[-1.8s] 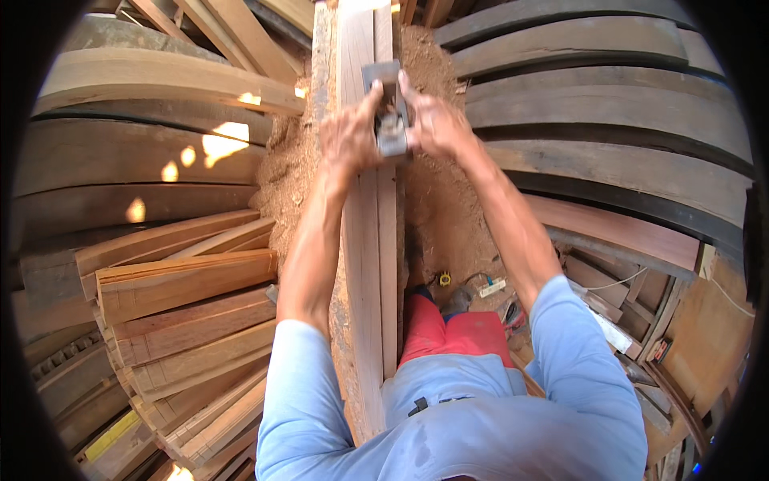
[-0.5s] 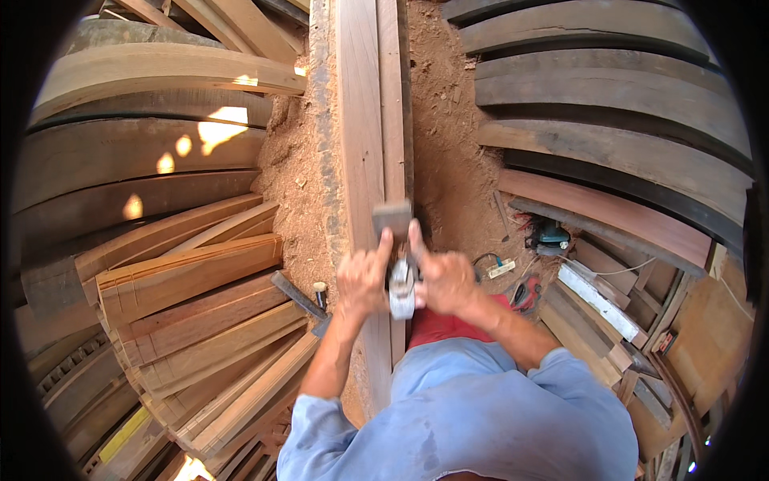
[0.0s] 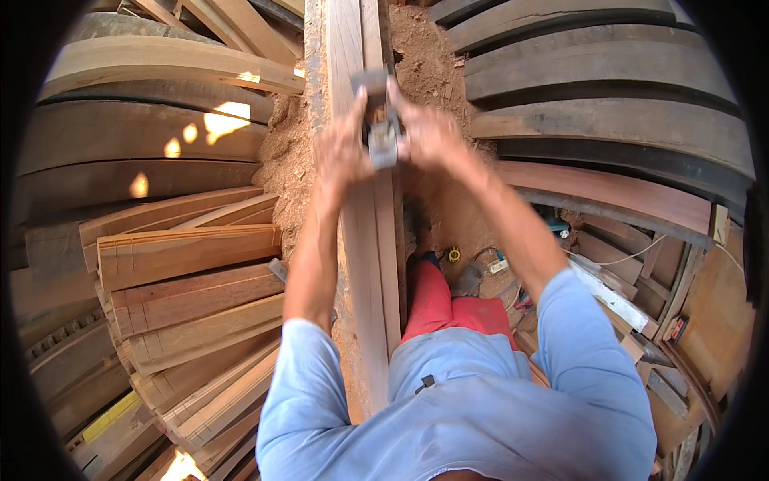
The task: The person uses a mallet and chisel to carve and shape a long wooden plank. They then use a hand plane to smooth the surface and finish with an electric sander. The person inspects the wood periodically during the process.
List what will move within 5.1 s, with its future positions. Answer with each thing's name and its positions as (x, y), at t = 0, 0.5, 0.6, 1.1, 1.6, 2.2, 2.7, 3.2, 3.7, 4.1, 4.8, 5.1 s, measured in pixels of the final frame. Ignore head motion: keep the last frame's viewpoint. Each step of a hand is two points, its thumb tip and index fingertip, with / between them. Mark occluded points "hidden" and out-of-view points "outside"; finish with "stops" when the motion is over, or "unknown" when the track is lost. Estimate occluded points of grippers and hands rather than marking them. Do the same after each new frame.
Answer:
dark wooden hand plane: (379, 118) (382, 132) (384, 130) (387, 208) (382, 104) (393, 118) (494, 258) (516, 297) (524, 305) (530, 296) (527, 276) (528, 249)
long grooved wooden plank: (371, 202) (371, 202) (371, 202) (371, 202) (371, 202) (371, 202) (353, 201) (333, 231) (319, 218) (329, 204) (348, 210) (343, 210)
left hand: (406, 157)/(362, 94) (405, 177)/(369, 115) (404, 163)/(370, 103) (410, 245)/(371, 182) (405, 154)/(368, 93) (405, 150)/(363, 87) (385, 302)/(324, 289) (370, 314)/(321, 279) (346, 323)/(306, 286) (345, 304)/(305, 281) (349, 302)/(308, 284) (347, 306)/(310, 286)
right hand: (401, 148)/(397, 84) (405, 168)/(400, 100) (407, 157)/(400, 91) (406, 234)/(405, 168) (400, 144)/(398, 80) (392, 154)/(403, 88) (503, 253)/(497, 267) (524, 296)/(525, 298) (519, 303)/(518, 308) (525, 294)/(530, 291) (526, 274)/(528, 276) (507, 288)/(508, 290)

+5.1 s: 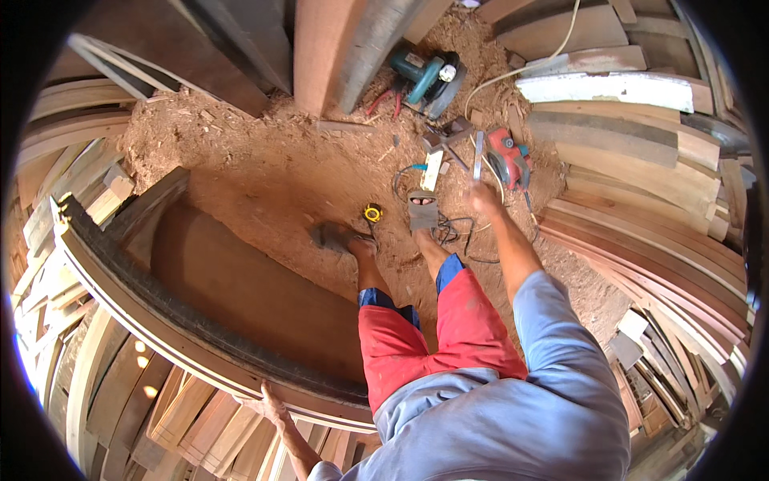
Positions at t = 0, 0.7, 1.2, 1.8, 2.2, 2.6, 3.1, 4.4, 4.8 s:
long grooved wooden plank: (180, 351) (183, 336) (177, 336) (183, 339) (139, 395) outside outside (413, 458) (439, 446)
left hand: (263, 383)/(231, 389) (283, 365)/(242, 386) (279, 372)/(246, 364) (284, 372)/(257, 361) (236, 402)/(243, 369) outside/(253, 449) outside (422, 415)/(396, 399) (410, 429)/(435, 414)
right hand: (463, 192)/(471, 189) (343, 250)/(353, 237) (200, 310)/(210, 283) (160, 306)/(165, 289) (132, 383)/(133, 371) outside outside (258, 410)/(252, 401) (374, 394)/(360, 388)

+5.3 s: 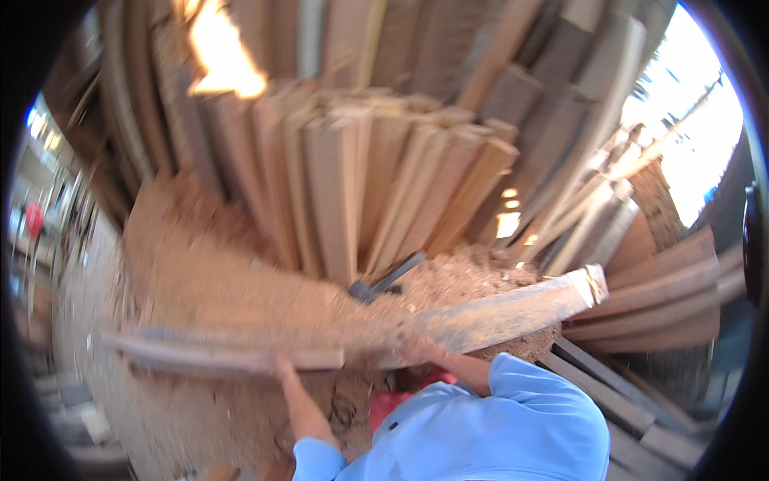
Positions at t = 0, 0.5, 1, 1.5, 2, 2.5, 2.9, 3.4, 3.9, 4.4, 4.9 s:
long grooved wooden plank: (228, 357) (270, 351) (229, 358) (228, 359) (227, 351) (229, 354) (210, 354) (184, 347) (130, 367) stops
left hand: (274, 348)/(267, 361) (304, 352)/(295, 364) (398, 373)/(384, 372) (418, 444)/(420, 442) (401, 441)/(405, 438) (430, 438)/(433, 435) (395, 429)/(401, 426) (370, 454)/(371, 450) (334, 458)/(339, 447) (267, 453)/(273, 444) (220, 436)/(229, 435)
right hand: (392, 351)/(398, 336) (480, 341)/(483, 338) (460, 323)/(461, 316) (347, 347)/(335, 321) (330, 346)/(321, 319) (335, 345)/(321, 322) (332, 346)/(320, 323) (290, 355)/(282, 326) (313, 458)/(324, 448) (252, 453)/(262, 441) (198, 433)/(212, 424)

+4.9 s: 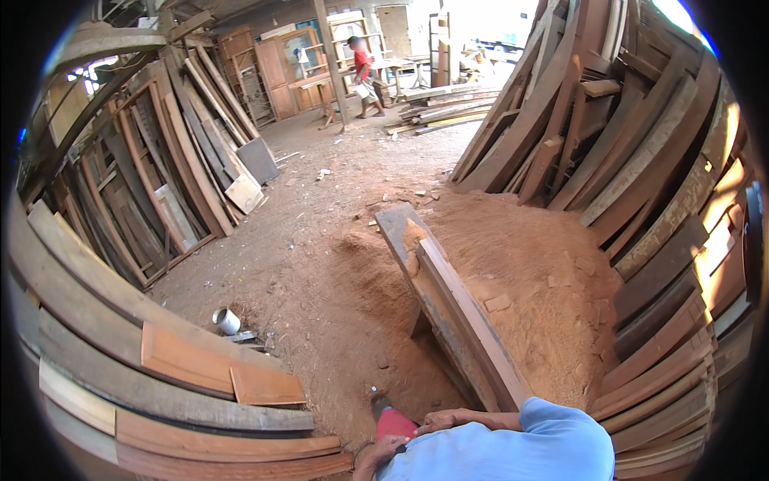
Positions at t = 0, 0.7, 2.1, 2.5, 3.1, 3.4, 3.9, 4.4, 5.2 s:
long grooved wooden plank: (475, 322) (475, 322) (475, 322) (475, 322) (475, 322) (475, 322) (475, 322) (475, 322) (537, 443)
left hand: (406, 440)/(410, 446) (378, 369)/(375, 380) (378, 370)/(376, 383) (380, 374)/(380, 386) (379, 371)/(372, 383) (382, 372)/(380, 384) (416, 398)/(400, 406) (467, 439)/(456, 436) (514, 431)/(537, 422)
right hand: (415, 432)/(430, 438) (386, 370)/(396, 384) (381, 370)/(393, 389) (379, 373)/(392, 394) (377, 369)/(387, 389) (382, 371)/(387, 387) (415, 395)/(414, 408) (469, 440)/(463, 452) outside

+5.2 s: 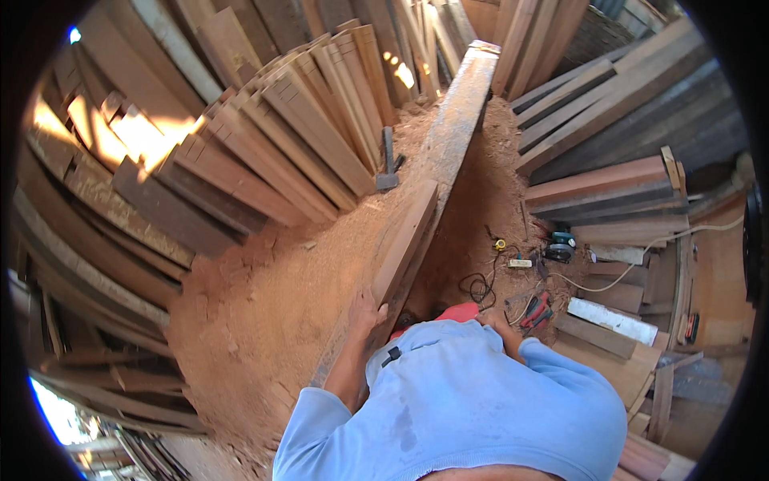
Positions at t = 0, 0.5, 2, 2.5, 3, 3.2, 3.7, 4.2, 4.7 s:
long grooved wooden plank: (387, 283) (395, 272) (391, 254) (398, 182) (388, 285) stops
red electric planer: (537, 313) (537, 313) (537, 313) (537, 313) (537, 313) (537, 313) (537, 313) (532, 305) (518, 283)
left hand: (387, 306)/(366, 285) (394, 252)/(380, 240) (416, 216)/(413, 209) (411, 189)/(411, 190) (491, 191)/(487, 189) (495, 208)/(495, 199) (490, 213)/(501, 209) (510, 198)/(521, 199) (518, 189)/(523, 194)
right hand: (473, 317)/(477, 317) (488, 315)/(492, 320) (518, 251)/(517, 261) (521, 231)/(515, 240) (523, 284)/(517, 289) (513, 304)/(511, 311) (525, 313)/(526, 324) (526, 309)/(524, 311) (515, 285)/(509, 290)

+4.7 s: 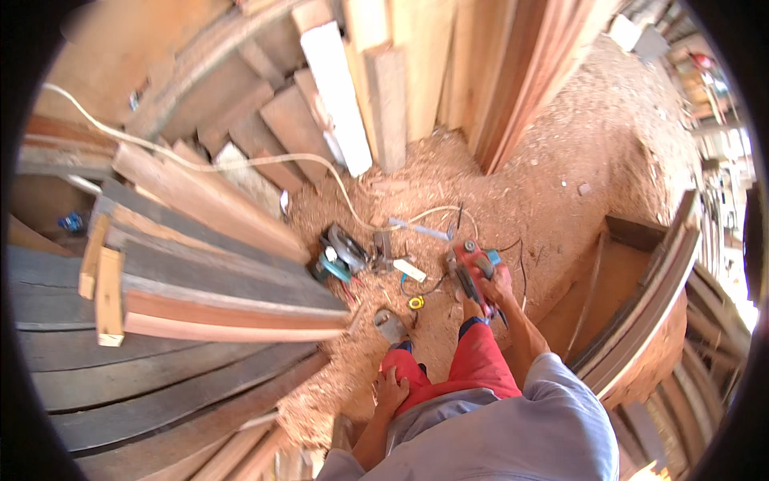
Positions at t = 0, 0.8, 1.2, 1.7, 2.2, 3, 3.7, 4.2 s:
red electric planer: (476, 277) (526, 429) (538, 466) (533, 458) (554, 443) (572, 434) (598, 422) (608, 407)
left hand: (406, 380)/(392, 367) (391, 363)/(389, 349) (434, 407)/(434, 395) (411, 395)/(406, 381) (425, 400)/(420, 387) (425, 396)/(421, 384) (448, 397)/(444, 387) (495, 420)/(505, 402)
right hand: (479, 275)/(484, 272) (520, 436)/(517, 426) (535, 471)/(522, 469) (532, 463)/(519, 459) (552, 448)/(540, 440) (574, 434)/(564, 422) (606, 414)/(590, 408) (614, 401)/(597, 395)

